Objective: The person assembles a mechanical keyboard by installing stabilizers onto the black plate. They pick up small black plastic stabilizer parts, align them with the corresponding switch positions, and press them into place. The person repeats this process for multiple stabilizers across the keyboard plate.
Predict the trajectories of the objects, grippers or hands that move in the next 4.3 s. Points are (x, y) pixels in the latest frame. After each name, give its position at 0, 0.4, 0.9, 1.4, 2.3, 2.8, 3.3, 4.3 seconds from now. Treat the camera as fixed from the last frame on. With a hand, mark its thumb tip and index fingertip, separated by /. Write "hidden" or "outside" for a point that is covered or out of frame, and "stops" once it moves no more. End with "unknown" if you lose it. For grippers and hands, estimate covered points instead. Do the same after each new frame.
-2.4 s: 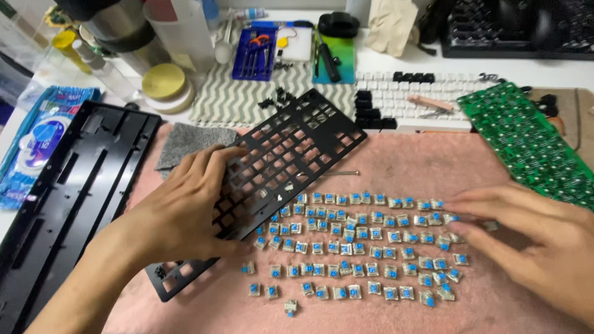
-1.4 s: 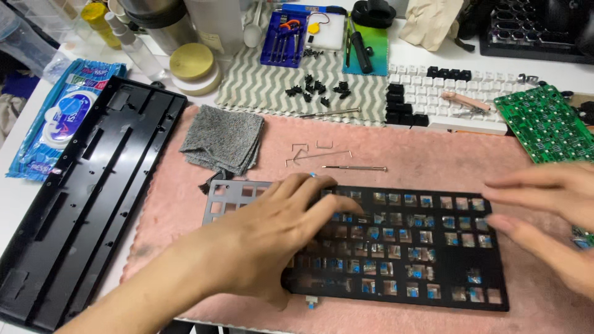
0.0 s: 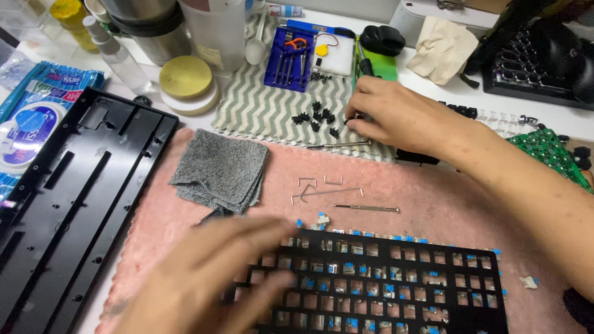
black plastic stabilizer housing: hidden hidden hidden (390, 188) (413, 201) (432, 212) (451, 265) (443, 295)
small black stabilizer stem: hidden hidden hidden hidden (447, 202) (451, 220) (439, 266) (432, 289)
left hand: (286, 281)/(290, 228) (244, 231)/(246, 184) (225, 218)/(228, 176) (255, 229)/(260, 193) (387, 195)/(387, 190) (436, 223)/(433, 215) (446, 267)/(447, 254) (439, 305)/(446, 279)
right hand: (351, 124)/(351, 121) (343, 133)/(343, 129) (330, 137)/(332, 136) (398, 188)/(392, 182) (455, 216)/(452, 195) (459, 228)/(455, 219) (442, 282)/(448, 256) (432, 297)/(445, 283)

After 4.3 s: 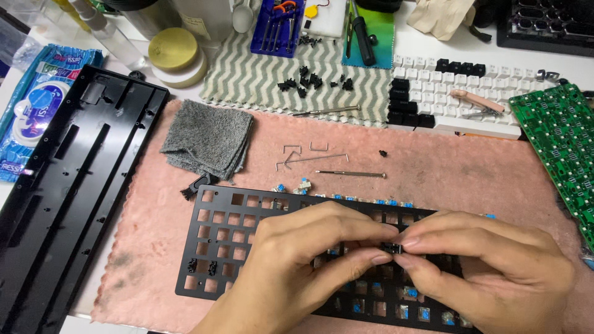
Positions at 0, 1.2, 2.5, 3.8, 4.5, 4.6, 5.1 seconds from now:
black plastic stabilizer housing: (389, 248) (377, 258) (329, 217) (352, 247) (339, 234) (334, 224) (335, 215)
small black stabilizer stem: (398, 249) (388, 253) (336, 213) hidden hidden hidden hidden
left hand: (384, 256)/(394, 232) (375, 278)/(374, 255) (322, 235)/(338, 216) (346, 257)/(354, 240) (328, 247)/(340, 227) (324, 235)/(338, 217) (323, 232)/(341, 202)
right hand: (399, 256)/(410, 242) (390, 261)/(398, 250) (359, 243)/(340, 219) (367, 249)/(363, 240) (356, 237)/(348, 221) (351, 233)/(343, 216) (368, 249)/(339, 210)

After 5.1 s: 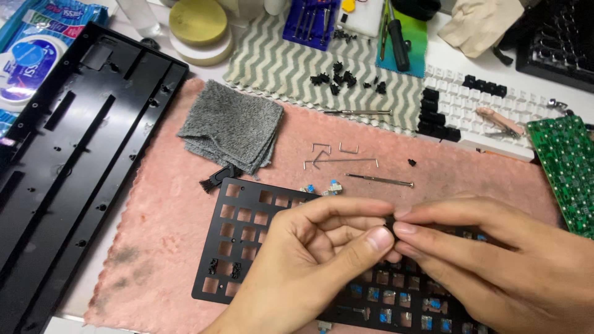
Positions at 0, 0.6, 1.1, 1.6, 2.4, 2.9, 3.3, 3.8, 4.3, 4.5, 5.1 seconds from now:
black plastic stabilizer housing: (390, 224) (333, 186) (296, 170) (292, 172) (347, 218) (363, 248) (367, 264) (373, 261) (374, 257) (374, 258) (363, 248)
short bent metal stabilizer wire: (348, 151) (348, 151) hidden hidden (387, 221) (377, 244) (372, 257) (379, 256) (383, 250) (381, 248) (375, 242)
left hand: (384, 242)/(395, 211) (327, 198)/(321, 186) (306, 187)/(296, 168) (291, 193)/(284, 181) (333, 227)/(345, 216) (351, 257)/(361, 247) (351, 270)/(357, 256) (356, 267)/(363, 252) (358, 265)/(372, 247) (357, 268)/(369, 251) (369, 276)/(369, 240)
right hand: (417, 260)/(398, 219) (401, 113)/(398, 105) (351, 146)/(346, 140) (357, 145)/(359, 154) (407, 229)/(413, 214) (396, 268)/(392, 239) (392, 296)/(378, 256) (399, 274)/(387, 252) (390, 252)/(411, 235) (390, 265)/(423, 244) (394, 260)/(410, 250)

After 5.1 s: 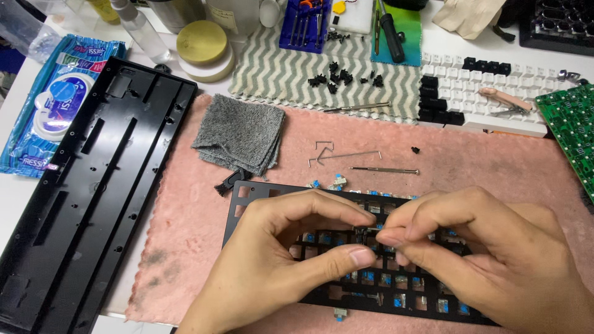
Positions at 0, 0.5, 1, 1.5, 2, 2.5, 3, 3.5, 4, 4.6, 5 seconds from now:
small black stabilizer stem: (416, 149) (416, 149) (415, 148) hidden hidden hidden hidden hidden (425, 207) hidden hidden
short bent metal stabilizer wire: (374, 229) (352, 214) (275, 162) (260, 144) (276, 151) (313, 165) (363, 217) hidden hidden hidden hidden
black plastic stabilizer housing: hidden hidden hidden hidden hidden hidden (375, 217) (383, 215) (378, 215) (392, 228) (400, 234)
left hand: (369, 260)/(368, 228) (348, 225)/(352, 216) (270, 174)/(277, 165) (257, 157)/(263, 141) (271, 164)/(283, 147) (301, 176)/(321, 179) (372, 231)/(393, 203) (377, 232)/(386, 197) (371, 222)/(377, 199) (384, 237)/(389, 216) (386, 245)/(389, 211)
right hand: (396, 246)/(409, 235) (401, 206)/(397, 184) (413, 161)/(413, 144) (398, 121)/(384, 112) (324, 96)/(328, 87) (328, 120)/(326, 117) (385, 226)/(375, 214) (393, 223)/(394, 202) (412, 218)/(434, 191) (402, 231)/(395, 217) (415, 234)/(400, 225)

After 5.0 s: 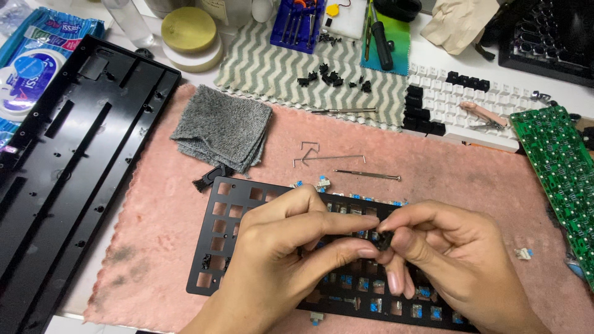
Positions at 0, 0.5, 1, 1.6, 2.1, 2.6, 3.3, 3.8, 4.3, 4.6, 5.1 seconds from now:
short bent metal stabilizer wire: hidden hidden hidden hidden hidden hidden hidden (355, 214) (371, 228) stops
black plastic stabilizer housing: (381, 239) (381, 240) (368, 224) (370, 227) (378, 238) (384, 237) (387, 206) (379, 214) (372, 231) (373, 232) (370, 235)
left hand: (368, 249)/(373, 215) (374, 249)/(385, 219) (360, 235)/(369, 209) (363, 237)/(372, 209) (367, 247)/(375, 218) (370, 242)/(381, 218) (342, 213)/(360, 171) (345, 216)/(358, 209) (362, 227)/(368, 223) (362, 232)/(375, 218) (360, 237)/(366, 226)
right hand: (396, 240)/(382, 230) (392, 244)/(402, 236) (393, 243)/(392, 226) (384, 238)/(385, 224) (386, 248)/(392, 231) (390, 248)/(385, 230) (396, 220)/(392, 205) (394, 224)/(383, 210) (388, 241)/(376, 227) stops

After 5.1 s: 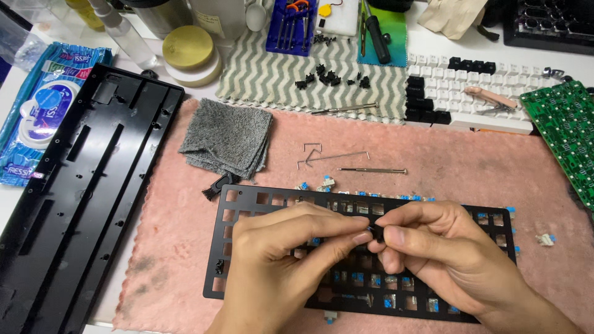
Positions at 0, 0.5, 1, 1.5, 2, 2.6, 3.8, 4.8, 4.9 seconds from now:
short bent metal stabilizer wire: (368, 229) (369, 233) (371, 237) (372, 241) (376, 238) (378, 242) (373, 241) stops
black plastic stabilizer housing: (377, 232) (381, 237) (387, 229) (381, 243) (384, 241) (388, 247) (386, 245) stops
left hand: (360, 235)/(364, 223) (360, 246)/(368, 236) (366, 244)/(382, 228) (365, 254)/(370, 239) (368, 250)/(369, 244) (373, 254)/(376, 246) (368, 254)/(368, 245) (369, 254)/(372, 239) (370, 255)/(372, 241)
right hand: (394, 237)/(380, 227) (395, 244)/(384, 231) (400, 237)/(388, 222) (393, 248)/(383, 241) (397, 248)/(393, 240) (400, 248)/(387, 240) (401, 247)/(387, 237) (397, 245)/(383, 240) (397, 246)/(382, 240)

